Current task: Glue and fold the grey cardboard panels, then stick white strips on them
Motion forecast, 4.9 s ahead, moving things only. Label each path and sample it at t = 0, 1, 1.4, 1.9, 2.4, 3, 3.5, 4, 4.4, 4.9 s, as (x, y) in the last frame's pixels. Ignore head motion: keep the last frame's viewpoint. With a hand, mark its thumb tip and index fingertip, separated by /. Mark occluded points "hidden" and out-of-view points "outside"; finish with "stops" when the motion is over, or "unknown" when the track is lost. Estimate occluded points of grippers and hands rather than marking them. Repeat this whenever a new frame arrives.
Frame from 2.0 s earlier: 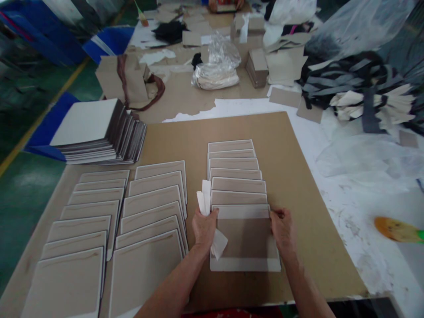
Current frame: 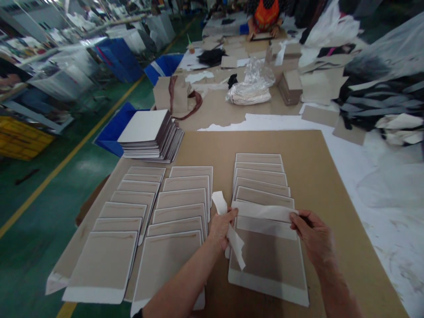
bundle of white strips: hidden (226, 187) (230, 225) (231, 225) (231, 223) (231, 223) (230, 224) (231, 223) (224, 234) (221, 251)
white strip: (264, 212) (272, 190) (267, 213) stops
right hand: (291, 213)/(293, 214) (300, 198)/(303, 201) (291, 220)/(294, 222) (290, 219)/(292, 222) (289, 217)/(291, 221) (288, 216)/(290, 220) (288, 216)/(293, 221) (306, 243)/(306, 243) (298, 254)/(300, 249) (297, 257)/(299, 258)

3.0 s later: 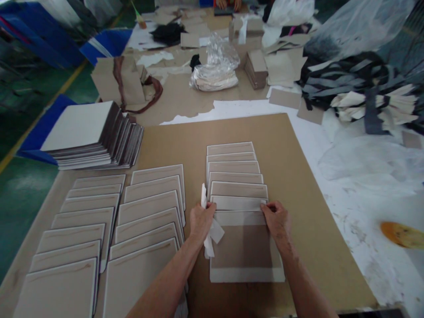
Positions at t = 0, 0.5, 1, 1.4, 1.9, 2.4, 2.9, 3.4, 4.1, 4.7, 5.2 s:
bundle of white strips: (208, 223) (208, 224) (208, 223) (201, 237) (199, 256) (203, 240) (210, 233) (227, 228) (226, 222) stops
grey cardboard panel: (245, 246) (245, 246) (245, 246) (245, 244) (245, 250) (245, 264) stops
white strip: (241, 218) (241, 218) (241, 218) (242, 218) (243, 221) (248, 235) stops
left hand: (213, 203)/(211, 210) (213, 202)/(211, 209) (213, 202)/(210, 208) (209, 214)/(202, 216) (208, 239)/(205, 240) (204, 233)/(205, 235) (206, 239)/(210, 229) (215, 235)/(223, 217) (213, 226)/(221, 206) stops
right hand: (263, 204)/(265, 207) (263, 204)/(267, 208) (280, 227)/(280, 226) (273, 239)/(275, 232) (273, 242)/(275, 241) (244, 233)/(240, 219) (223, 229)/(225, 209) (227, 228)/(223, 209) (241, 225)/(243, 207) (245, 223)/(243, 205) (260, 215)/(268, 198)

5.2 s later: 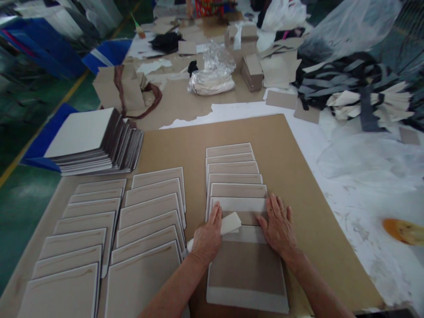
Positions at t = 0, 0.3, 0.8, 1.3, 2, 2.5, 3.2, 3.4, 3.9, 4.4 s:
bundle of white strips: (228, 224) (227, 225) (223, 230) (216, 222) (237, 244) (239, 245) (210, 218) (209, 211) (203, 207) (200, 204)
white strip: hidden hidden hidden hidden hidden (249, 221) (242, 205) (244, 201) (239, 203) (237, 199)
left hand: (213, 230)/(221, 208) (212, 232)/(221, 208) (213, 231)/(220, 209) (212, 231)/(215, 213) (260, 237)/(257, 242) (261, 244)/(258, 247) (222, 213)/(225, 213) (223, 205)/(222, 209) (218, 199)/(213, 208) (214, 197)/(210, 206)
right hand: (261, 215)/(268, 198) (254, 218)/(259, 200) (230, 221)/(230, 204) (274, 219)/(277, 208) (255, 222)/(252, 216) (255, 222)/(253, 216) (265, 197)/(270, 199) (268, 195)/(272, 192) (267, 211)/(261, 201) (261, 201)/(260, 201)

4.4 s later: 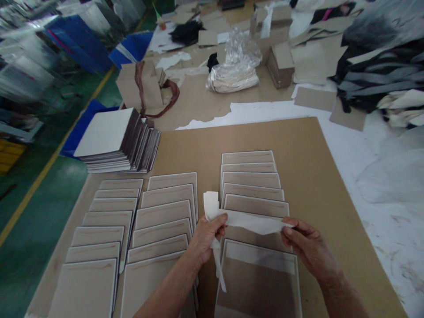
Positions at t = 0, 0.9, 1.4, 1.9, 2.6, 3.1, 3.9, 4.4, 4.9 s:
bundle of white strips: (213, 221) (220, 212) (221, 210) (222, 209) (222, 206) (220, 204) (230, 199) (215, 199) (227, 217)
white strip: (256, 223) (259, 207) (258, 206) (258, 207) (256, 205) stops
left hand: (229, 216)/(224, 222) (232, 204)/(225, 199) (229, 204)/(226, 201) (228, 204)/(227, 201) (228, 202)/(227, 201) (228, 202)/(225, 200) (230, 201)/(233, 202) (224, 200)/(224, 201) (245, 216)/(242, 219)
right hand: (285, 229)/(283, 228) (286, 212)/(290, 209) (284, 211)/(290, 206) (284, 210)/(289, 206) (283, 207)/(289, 203) (282, 206)/(290, 203) (264, 202)/(260, 201) (301, 209)/(302, 209) (242, 209)/(244, 211)

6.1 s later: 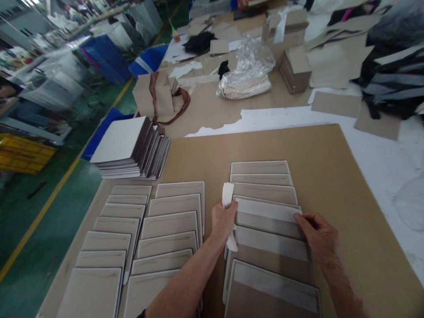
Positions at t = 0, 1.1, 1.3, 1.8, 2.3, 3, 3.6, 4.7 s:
bundle of white strips: (228, 205) (230, 201) (230, 200) (229, 200) (247, 211) (238, 215) (240, 229) (246, 233)
left hand: (235, 201)/(234, 210) (234, 200)/(235, 207) (235, 201)/(235, 207) (235, 201)/(234, 203) (236, 208)/(247, 203) (229, 214)/(239, 203) (260, 230)/(260, 234) (262, 227)/(264, 232)
right hand: (296, 215)/(299, 217) (294, 210)/(296, 216) (294, 209)/(295, 216) (296, 208)/(300, 212) (289, 218)/(275, 207) (313, 228)/(300, 214) (256, 209)/(261, 217) (266, 213)/(266, 223)

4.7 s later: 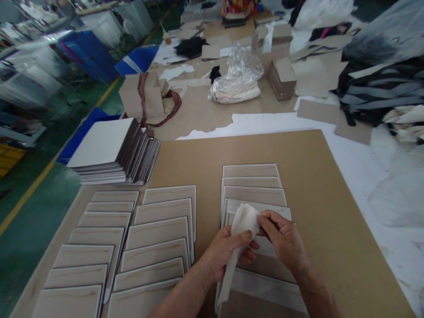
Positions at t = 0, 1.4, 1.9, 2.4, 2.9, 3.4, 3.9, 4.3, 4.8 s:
bundle of white strips: (238, 238) (220, 214) (214, 197) (217, 188) (219, 188) (219, 187) (221, 187) (223, 186) (225, 184)
white strip: (250, 218) (258, 214) (256, 201) (254, 195) stops
left hand: (254, 231)/(256, 236) (235, 213)/(230, 213) (229, 198)/(225, 196) (228, 193)/(224, 190) stops
right hand: (258, 217)/(257, 226) (286, 209)/(283, 211) (282, 200)/(283, 201) (280, 195)/(283, 198) (279, 194)/(282, 197) (278, 193)/(280, 197) (278, 192)/(280, 196) (281, 192)/(283, 195) (276, 192)/(279, 194)

